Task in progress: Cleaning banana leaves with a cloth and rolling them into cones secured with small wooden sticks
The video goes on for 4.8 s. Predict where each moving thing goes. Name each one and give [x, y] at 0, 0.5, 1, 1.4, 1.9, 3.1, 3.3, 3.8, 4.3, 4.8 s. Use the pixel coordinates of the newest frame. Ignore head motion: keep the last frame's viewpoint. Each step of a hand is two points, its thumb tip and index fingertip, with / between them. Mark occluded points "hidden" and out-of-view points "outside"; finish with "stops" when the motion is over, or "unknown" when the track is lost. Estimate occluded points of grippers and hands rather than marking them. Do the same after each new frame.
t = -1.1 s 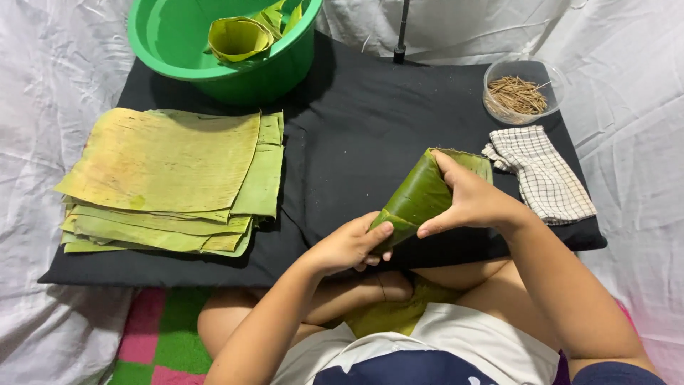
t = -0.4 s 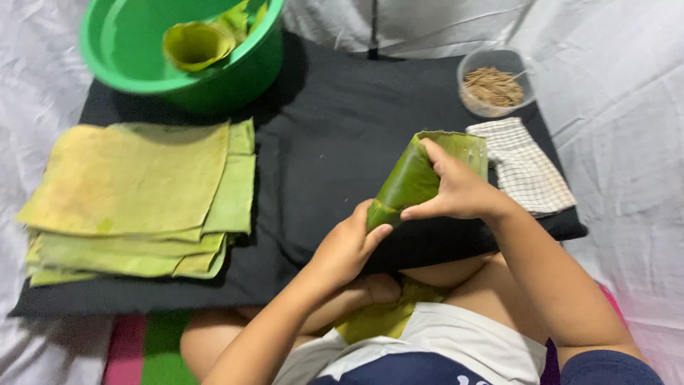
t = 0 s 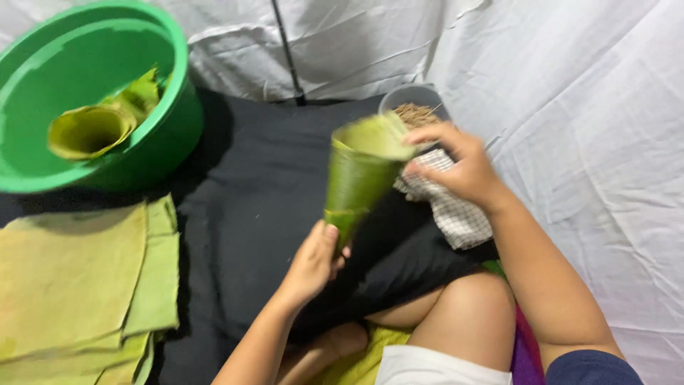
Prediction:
green banana leaf cone: [361, 171] [363, 94] [365, 99] [367, 97] [366, 97] [397, 78] [390, 84] [407, 83] [412, 75] [422, 84]
small wooden stick: hidden hidden hidden [414, 122] [394, 132] [388, 140] [395, 140] [403, 136] hidden hidden
left hand: [325, 226]/[346, 225] [363, 139]/[378, 136] [369, 143]/[378, 133] [372, 145]/[379, 132] [374, 143]/[376, 130] [382, 150]/[383, 126] [377, 149]/[384, 125] [388, 147]/[385, 129] [394, 147]/[390, 132] [388, 146]/[388, 131]
right hand: [405, 170]/[410, 141] [425, 136]/[418, 133] [425, 137]/[421, 134] [421, 126]/[418, 122] [404, 125]/[404, 118] [388, 141]/[390, 138] [401, 137]/[398, 137] [405, 130]/[403, 131] [406, 137]/[405, 136] [408, 138]/[407, 134]

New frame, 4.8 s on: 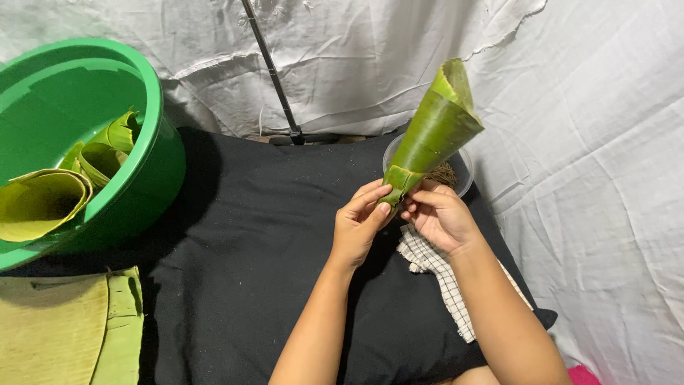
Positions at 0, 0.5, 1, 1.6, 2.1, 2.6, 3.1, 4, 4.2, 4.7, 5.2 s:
green banana leaf cone: [430, 134] [432, 137] [423, 167] [345, 269] [308, 343] [309, 364] [284, 356] [264, 290] [274, 290] [182, 202] [23, 152]
left hand: [389, 204]/[388, 185] [393, 205]/[381, 182] [377, 210]/[366, 181] [239, 256]/[261, 243] [193, 317]/[227, 297] [246, 329]/[263, 321] [228, 312]/[237, 279] [224, 284]/[189, 261] [228, 277]/[225, 254] [86, 309]/[99, 176] outside
right hand: [412, 191]/[411, 188] [398, 195]/[396, 190] [431, 184]/[456, 140] [342, 318]/[352, 275] outside outside outside/[304, 328] [317, 283]/[259, 258] [284, 297]/[269, 240] [254, 148]/[229, 134] [79, 84]/[83, 103]

